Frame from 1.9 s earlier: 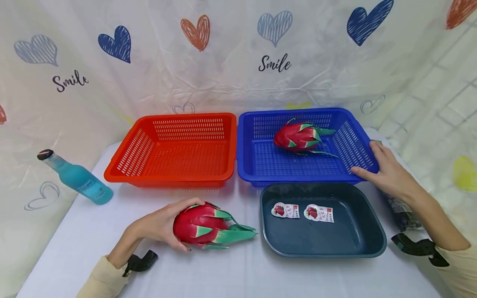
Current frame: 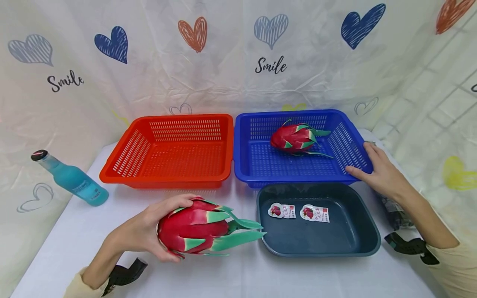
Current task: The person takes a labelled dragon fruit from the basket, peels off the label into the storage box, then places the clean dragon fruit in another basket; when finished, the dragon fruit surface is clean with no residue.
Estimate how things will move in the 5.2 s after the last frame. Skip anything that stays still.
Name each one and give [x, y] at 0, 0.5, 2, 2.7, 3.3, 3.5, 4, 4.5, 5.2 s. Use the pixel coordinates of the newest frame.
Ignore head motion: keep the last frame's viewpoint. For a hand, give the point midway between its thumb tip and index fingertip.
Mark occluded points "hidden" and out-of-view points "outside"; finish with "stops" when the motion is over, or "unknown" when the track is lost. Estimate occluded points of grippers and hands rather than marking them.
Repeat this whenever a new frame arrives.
red dragon fruit with green tips: [200, 228] [215, 229] [259, 207] [273, 173] [298, 148] [303, 145] [315, 136] [323, 138] [323, 146]
left hand: [194, 231] [207, 234] [252, 205] [269, 172] [296, 148] [304, 145] [316, 136] [324, 137] [323, 145]

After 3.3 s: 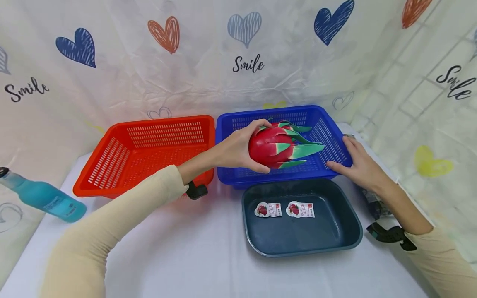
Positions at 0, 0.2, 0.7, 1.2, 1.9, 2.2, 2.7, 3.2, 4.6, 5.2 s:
red dragon fruit with green tips: [278, 147] [284, 144] [294, 134] [303, 136] [304, 143] [301, 146] [300, 152] [299, 154] [296, 158] [293, 158]
left hand: [277, 148] [284, 144] [296, 133] [304, 134] [304, 142] [303, 143] [300, 150] [299, 153] [297, 155] [295, 150]

